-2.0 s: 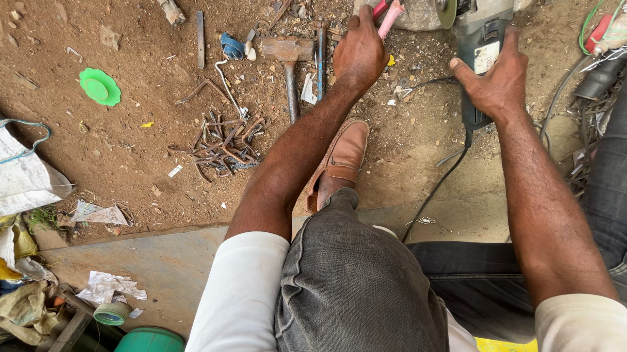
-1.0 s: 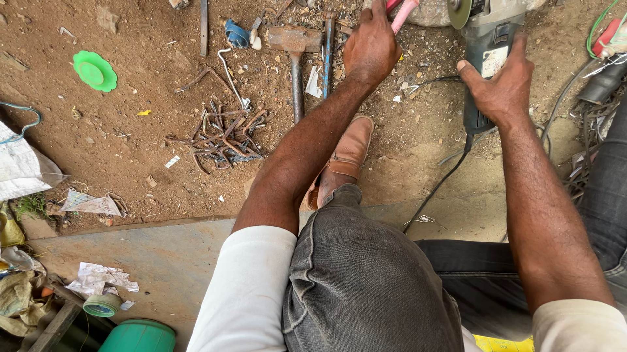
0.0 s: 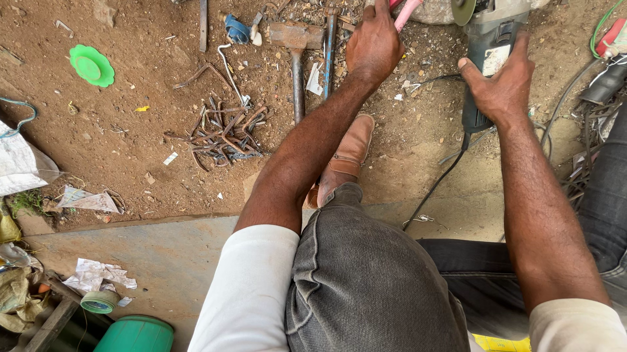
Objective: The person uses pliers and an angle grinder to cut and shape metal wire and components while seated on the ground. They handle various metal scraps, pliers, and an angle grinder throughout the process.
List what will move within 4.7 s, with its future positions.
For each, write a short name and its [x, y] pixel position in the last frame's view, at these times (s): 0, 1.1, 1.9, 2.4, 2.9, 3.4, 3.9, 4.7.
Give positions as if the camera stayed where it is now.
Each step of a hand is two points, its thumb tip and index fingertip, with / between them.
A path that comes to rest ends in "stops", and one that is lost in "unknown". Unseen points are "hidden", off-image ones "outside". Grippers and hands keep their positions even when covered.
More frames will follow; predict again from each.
angle grinder: [490, 54] [488, 55] [488, 55] [489, 49] [494, 50] [494, 60] [516, 73] [523, 94]
left hand: [390, 36]/[379, 3] [395, 33]/[385, 3] [404, 32]/[387, 1] [403, 32]/[387, 1] [405, 32]/[387, 1] [393, 32]/[383, 7] [385, 45]/[380, 33] [379, 58]/[378, 31]
right hand: [469, 65]/[506, 35] [466, 68]/[511, 38] [465, 68]/[508, 40] [469, 66]/[523, 33] [470, 61]/[521, 30] [467, 86]/[505, 58] [490, 96]/[520, 73] [505, 114]/[501, 98]

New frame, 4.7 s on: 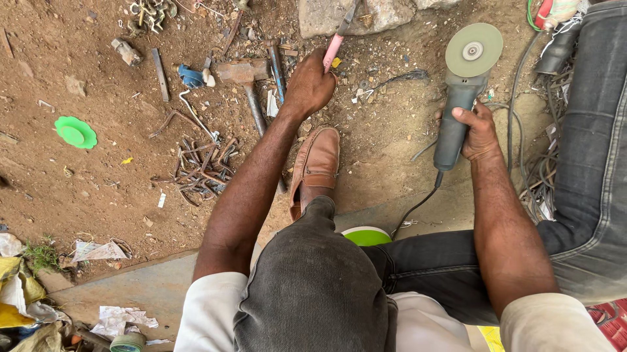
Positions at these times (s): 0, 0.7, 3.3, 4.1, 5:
angle grinder: [464, 90] [486, 81] [494, 54] [508, 63] [476, 77]
pliers with pink and red handles: [338, 39] [338, 40] [335, 35] [349, 26] [390, 98]
thin rusty metal rod: [361, 18] [365, 16] [389, 8] [389, 8] [404, 26]
left hand: [326, 80]/[321, 55] [328, 80]/[324, 53] [321, 72]/[321, 46] [347, 65]/[334, 39] [415, 145]/[401, 123]
right hand: [455, 110]/[453, 93] [514, 83]/[472, 80] [425, 0]/[431, 7] [480, 79]/[505, 62] [502, 90]/[450, 76]

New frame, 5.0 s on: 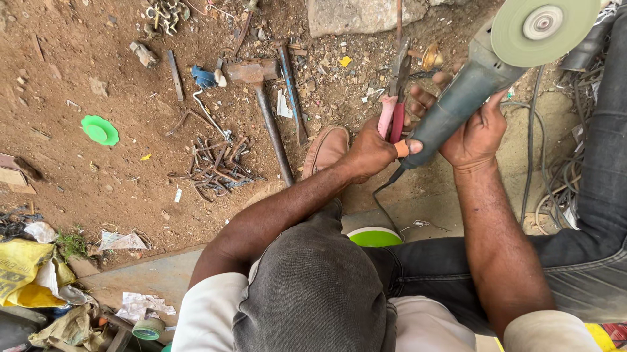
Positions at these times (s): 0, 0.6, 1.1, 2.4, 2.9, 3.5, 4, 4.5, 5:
angle grinder: [485, 73] [481, 71] [468, 56] [444, 42] [442, 40] stops
pliers with pink and red handles: [395, 96] [394, 93] [339, 11] [340, 20] [341, 18] [341, 16] [343, 15] [344, 12] hidden
left hand: [420, 145]/[407, 121] [417, 143]/[405, 109] [336, 48]/[320, 27] [327, 45]/[315, 23] [326, 44]/[317, 26] [323, 43]/[321, 32] [326, 38]/[326, 25] stops
right hand: [513, 86]/[457, 72] [464, 98]/[448, 70] [440, 86]/[478, 45] [427, 63]/[464, 17] [427, 64]/[464, 17] [429, 63]/[463, 17] [430, 63]/[460, 19] [430, 64]/[461, 21] [432, 66]/[468, 20]

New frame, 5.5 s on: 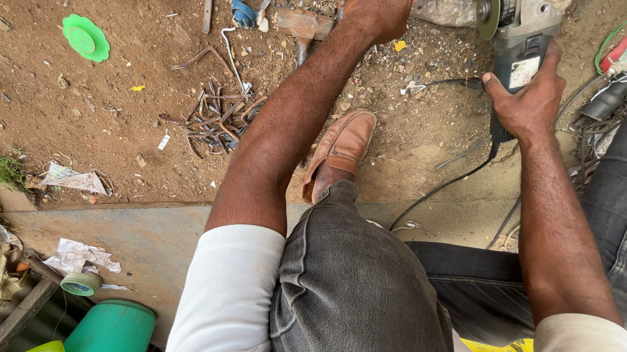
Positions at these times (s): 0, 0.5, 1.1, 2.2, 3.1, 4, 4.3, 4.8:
angle grinder: [518, 59] [523, 51] [524, 51] [522, 55] [539, 105] [516, 104] stops
pliers with pink and red handles: hidden hidden hidden hidden [268, 93] [240, 6] outside [261, 4]
left hand: [392, 21]/[393, 17] [391, 21]/[393, 16] [394, 19]/[397, 13] [394, 20]/[395, 18] [257, 128]/[257, 100] [227, 41]/outside [246, 14]/outside [242, 20]/outside
right hand: [493, 82]/[540, 47] [502, 77]/[553, 35] [504, 78]/[550, 38] [496, 83]/[545, 46] [563, 108]/[541, 99] [542, 114]/[518, 109] [538, 114]/[514, 110] [535, 114]/[515, 110]

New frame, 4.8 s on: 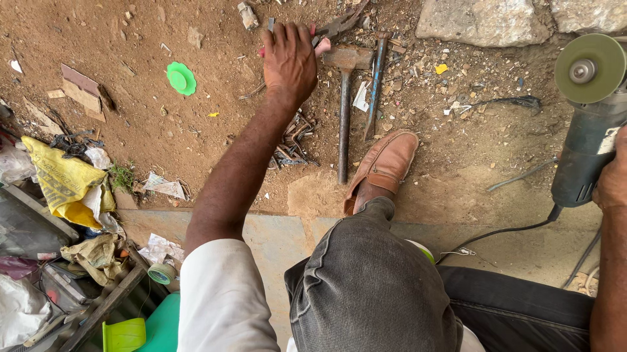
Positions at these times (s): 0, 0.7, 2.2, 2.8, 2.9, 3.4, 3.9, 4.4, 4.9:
angle grinder: [594, 119] [581, 121] [574, 129] [576, 112] [587, 105] [608, 104] outside [606, 66] [596, 64]
pliers with pink and red handles: [321, 38] [360, 98] [387, 99] [464, 116] [475, 120] [471, 120] [472, 22] [467, 6] [465, 14]
rusty bolt with washer: [355, 15] [398, 81] [396, 64] [492, 69] [508, 74] [506, 76] outside [525, 6] hidden
left hand: [305, 53]/[295, 36] [336, 108]/[335, 104] [391, 132]/[385, 111] [492, 164]/[477, 134] [501, 175]/[488, 137] [502, 178]/[487, 133] [452, 52]/[454, 22] [434, 33]/outside [440, 28]/[442, 5]
right hand: [622, 134]/[597, 129] [618, 130]/[585, 127] [609, 133]/[584, 127] [620, 125]/[554, 110] [626, 125]/[560, 100] outside/[555, 114] [594, 122]/outside [564, 90]/[626, 58] [559, 86]/[610, 55]

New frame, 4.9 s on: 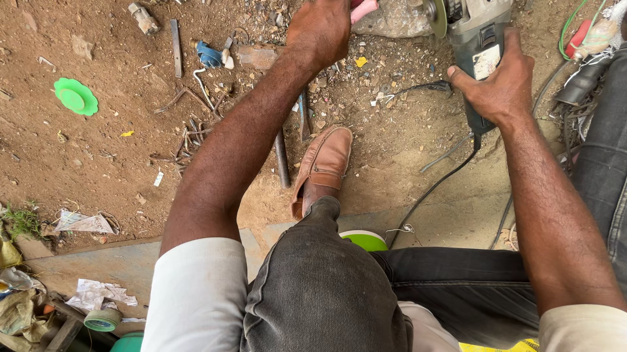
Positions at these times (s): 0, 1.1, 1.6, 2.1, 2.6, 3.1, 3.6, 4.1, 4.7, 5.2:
left hand: [343, 23]/outside [337, 29]/[339, 13] [337, 29]/[338, 17] [348, 30]/[337, 19] [351, 30]/[338, 23] stops
right hand: [455, 70]/[489, 38] [458, 71]/[494, 35] [459, 71]/[492, 38] [457, 70]/[492, 36] [457, 73]/[494, 39] [456, 75]/[492, 40] [457, 76]/[491, 43] [457, 78]/[493, 46] [459, 71]/[500, 33] [460, 67]/[504, 25]

